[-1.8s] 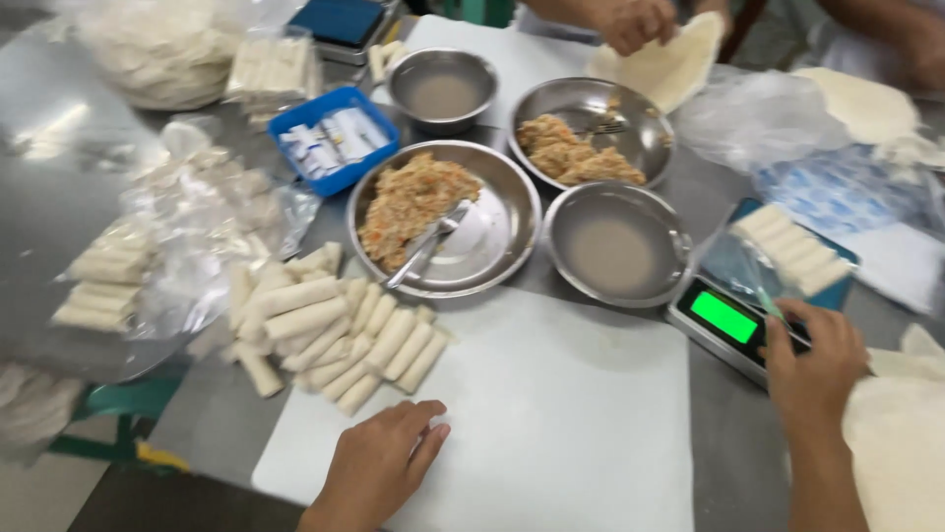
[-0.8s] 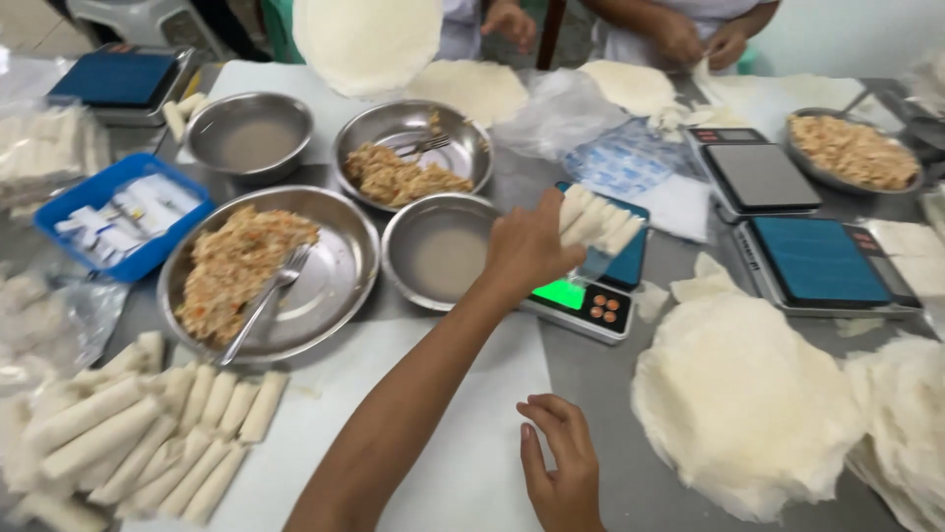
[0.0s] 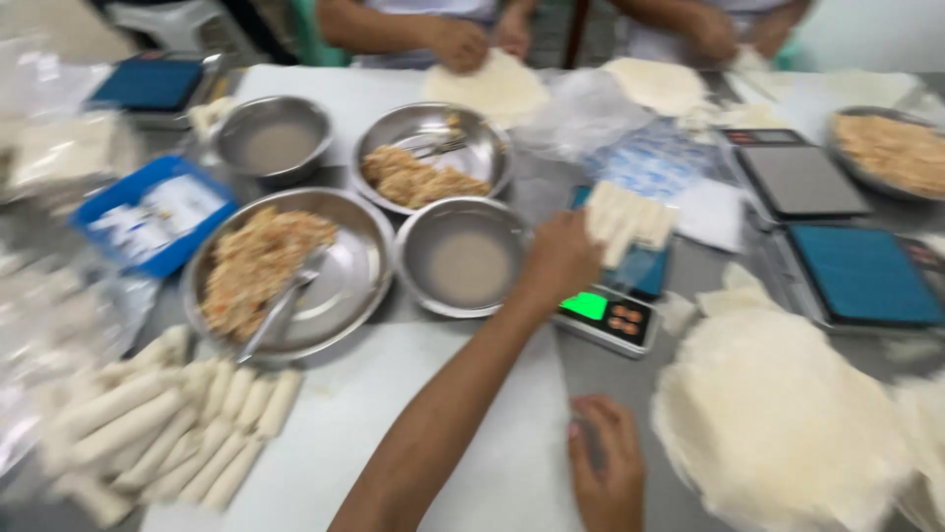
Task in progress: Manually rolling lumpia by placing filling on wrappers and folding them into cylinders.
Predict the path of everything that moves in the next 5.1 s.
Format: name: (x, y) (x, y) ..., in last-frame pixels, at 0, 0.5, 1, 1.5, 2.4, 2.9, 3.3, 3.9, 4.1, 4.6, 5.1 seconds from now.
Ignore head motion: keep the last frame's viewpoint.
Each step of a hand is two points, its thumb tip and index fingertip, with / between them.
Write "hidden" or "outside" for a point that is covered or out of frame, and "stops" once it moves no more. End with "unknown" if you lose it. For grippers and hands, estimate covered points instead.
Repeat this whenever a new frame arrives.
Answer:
handful of lumpia rolls: (121, 414) (112, 397) (130, 398) (116, 380) (592, 223) (614, 221) (589, 218) (596, 214) (603, 210) (595, 226) (595, 226)
single lumpia roll: hidden hidden hidden hidden (482, 458) (492, 450) (492, 450) (492, 450) (492, 450) (492, 450) (462, 442)
single lumpia roll: hidden hidden hidden hidden hidden hidden hidden hidden hidden (436, 344) (307, 450)
left hand: (592, 251)/(583, 226) (185, 426)/(143, 364) (164, 412)/(148, 384) (153, 386)/(137, 351) (605, 242)/(592, 215) (629, 205)/(601, 184) (596, 188)/(582, 204) (593, 189)/(600, 181) (579, 222)/(593, 208) (417, 305)/(418, 375) (445, 464)/(437, 432)
right hand: (576, 430)/(575, 408) (532, 432)/(524, 410) (538, 430)/(530, 409) (535, 431)/(528, 408) (475, 439)/(481, 423) (609, 376)/(606, 359) (612, 377)/(603, 362) (602, 378)/(593, 368) (597, 379)/(588, 370) (565, 417)/(544, 398) (453, 469)/(471, 436)

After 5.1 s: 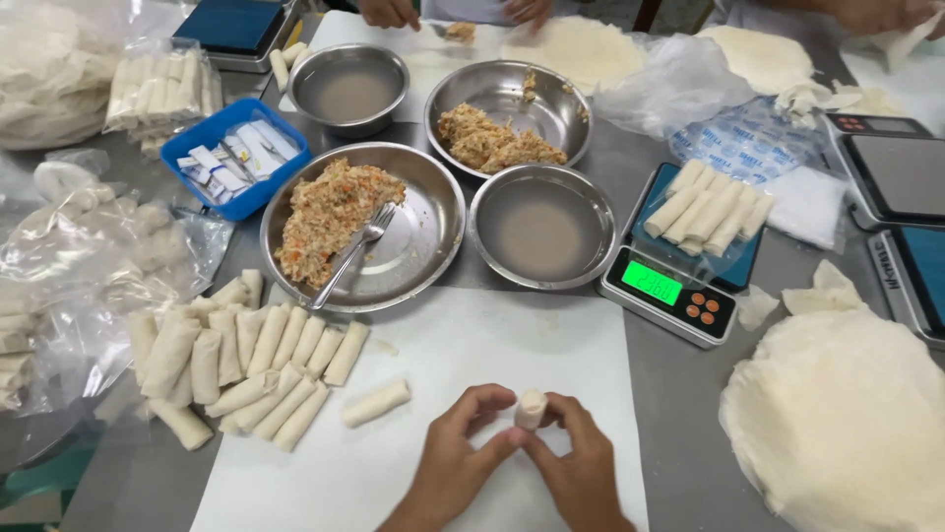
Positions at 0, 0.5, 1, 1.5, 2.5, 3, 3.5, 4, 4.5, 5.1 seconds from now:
single lumpia roll: (530, 409) (671, 217) (680, 198) (699, 195) (525, 383) (385, 400) stops
single lumpia roll: hidden hidden hidden hidden hidden hidden (244, 392) (393, 433) (352, 452) (346, 453)
single lumpia roll: hidden hidden hidden hidden hidden hidden hidden hidden (264, 398) (217, 401)
left hand: (519, 429)/(509, 397) (675, 216)/(668, 231) (693, 190)/(680, 178) (714, 194)/(706, 191) (518, 351)/(515, 387) (284, 395)/(272, 375) (242, 401)/(216, 388) (326, 436)/(347, 413) (278, 394)/(263, 400) (228, 396)/(234, 383)
right hand: (520, 435)/(540, 405) (659, 439)/(665, 418) (652, 438)/(654, 416) (650, 438)/(648, 417) (650, 440)/(649, 424) (394, 487)/(379, 442) (383, 479)/(372, 447) (372, 457)/(371, 430) (346, 465)/(331, 437) (338, 465)/(320, 443)

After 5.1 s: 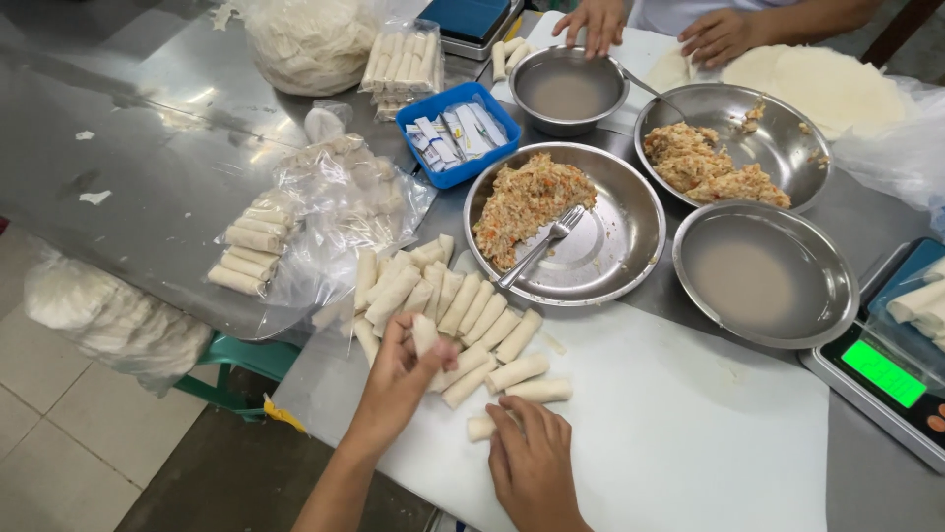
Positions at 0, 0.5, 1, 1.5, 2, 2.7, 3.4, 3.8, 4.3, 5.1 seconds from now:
clear plastic bag of lumpia rolls: (923, 315) (923, 315) (923, 315) (923, 315) (923, 315) (923, 315) (923, 315) (923, 315) (923, 315) outside
small bunch of lumpia rolls: outside outside outside outside outside outside outside outside outside (917, 318)
single lumpia roll: (427, 343) (535, 370) outside outside outside outside outside hidden hidden hidden
left hand: (439, 342)/(438, 331) (541, 357)/(565, 352) outside outside/(927, 364) (743, 476)/(726, 458) (942, 303)/outside outside/(944, 266) outside/(916, 255) outside outside
right hand: (498, 435)/(488, 409) (585, 451)/(580, 422) (765, 484)/(764, 458) (783, 490)/(785, 464) (796, 494)/(787, 487) (794, 497)/(783, 493) (788, 494)/(779, 494) (789, 495)/(778, 494) (784, 496)/(776, 494) outside

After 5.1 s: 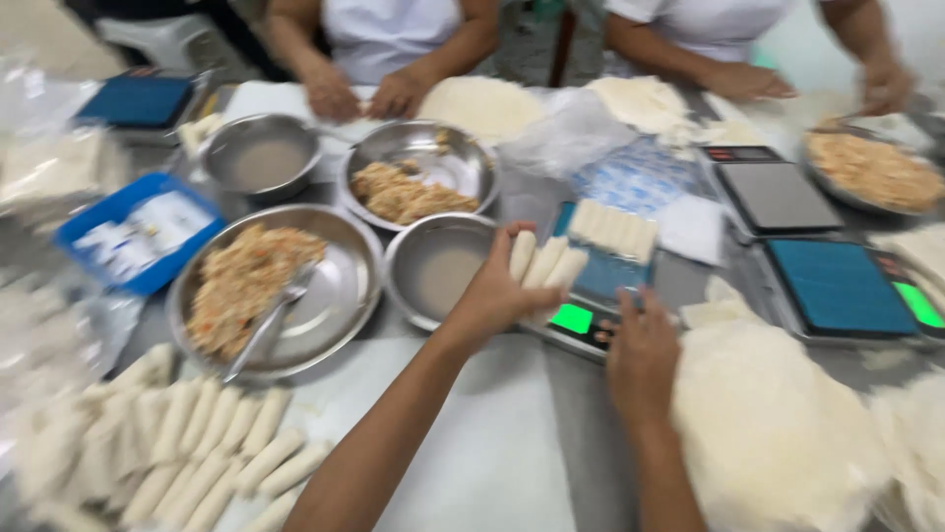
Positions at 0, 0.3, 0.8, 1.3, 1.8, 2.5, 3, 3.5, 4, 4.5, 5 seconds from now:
clear plastic bag of lumpia rolls: (611, 244) (616, 248) (342, 521) outside (17, 367) stops
small bunch of lumpia rolls: (546, 266) (333, 389) (224, 473) (222, 487) stops
thin round lumpia wrapper: hidden hidden hidden hidden (676, 426) (742, 432) (562, 465) (475, 485) (413, 501) (390, 475) (402, 521)
left hand: (565, 295)/(537, 231) (321, 445)/(297, 355) outside/(177, 433) outside outside (417, 515)/(435, 496) (517, 510)/(515, 448) outside/(472, 482) (446, 507)/(443, 497) (443, 498)/(457, 498) (453, 528)/(469, 475)
right hand: (617, 335)/(621, 297) (621, 322)/(615, 295) (359, 440)/(347, 449) (288, 527)/(296, 469) (447, 506)/(439, 497) (795, 476)/(838, 498) (543, 528)/(564, 516) (474, 512)/(477, 509) (482, 482)/(466, 474) (460, 508)/(452, 486) (504, 513)/(485, 486)

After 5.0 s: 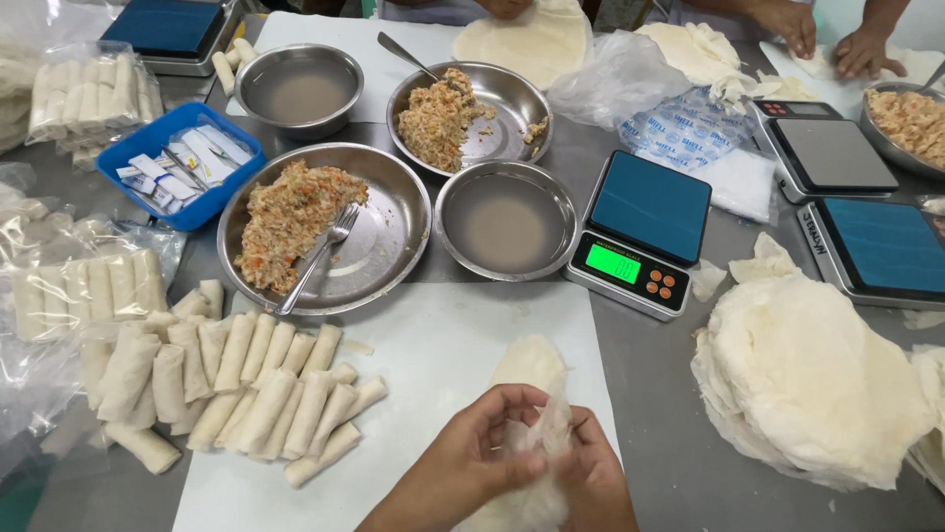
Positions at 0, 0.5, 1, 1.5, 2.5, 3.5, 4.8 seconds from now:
thin round lumpia wrapper: (532, 429) (533, 442) (539, 448) (527, 443) (514, 435) (503, 449) (540, 428)
left hand: (541, 449)/(547, 405) (521, 428)/(525, 414) (530, 447)/(521, 411) (513, 412)/(516, 405) (456, 385)/(461, 389) (456, 405)/(486, 406) (460, 387)/(459, 394)
right hand: (573, 443)/(545, 421) (580, 439)/(570, 420) (560, 435)/(549, 448) (569, 422)/(561, 433) (600, 412)/(586, 406) (554, 441)/(566, 427) (633, 412)/(647, 387)

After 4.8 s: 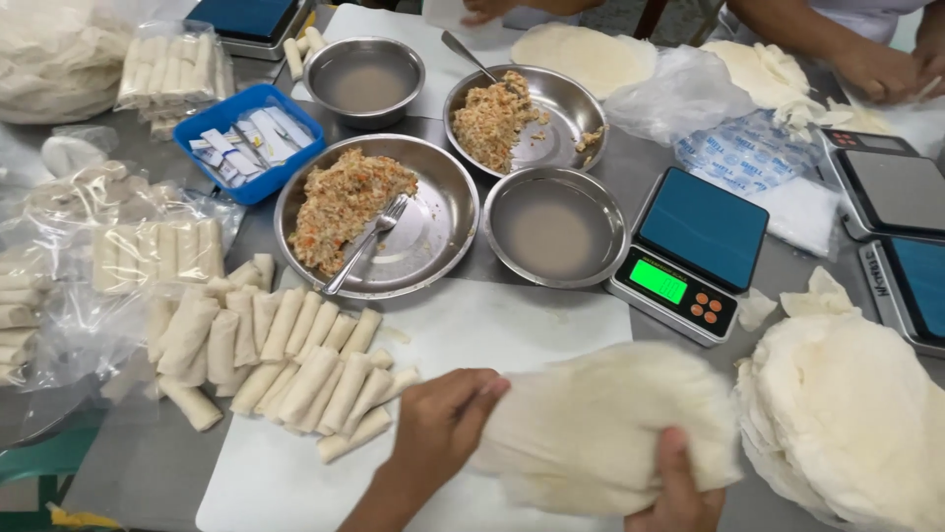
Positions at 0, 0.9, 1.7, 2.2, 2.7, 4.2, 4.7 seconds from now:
thin round lumpia wrapper: (591, 432) (556, 404) (518, 423) (528, 451) (506, 441) (509, 418) (509, 418)
metal fork: (369, 241) (369, 241) (369, 241) (369, 241) (369, 241) (376, 223) (323, 175)
left hand: (501, 384)/(497, 391) (479, 378)/(476, 357) (498, 470)/(495, 467) (504, 399)/(477, 399) (564, 307)/(541, 265) (351, 242)/(354, 242) (307, 193)/(314, 196)
right hand: (670, 432)/(685, 409) (543, 511)/(596, 485) (510, 480)/(514, 472) (582, 427)/(576, 436) (471, 396)/(507, 346) (550, 337)/(551, 333) (641, 380)/(643, 354)

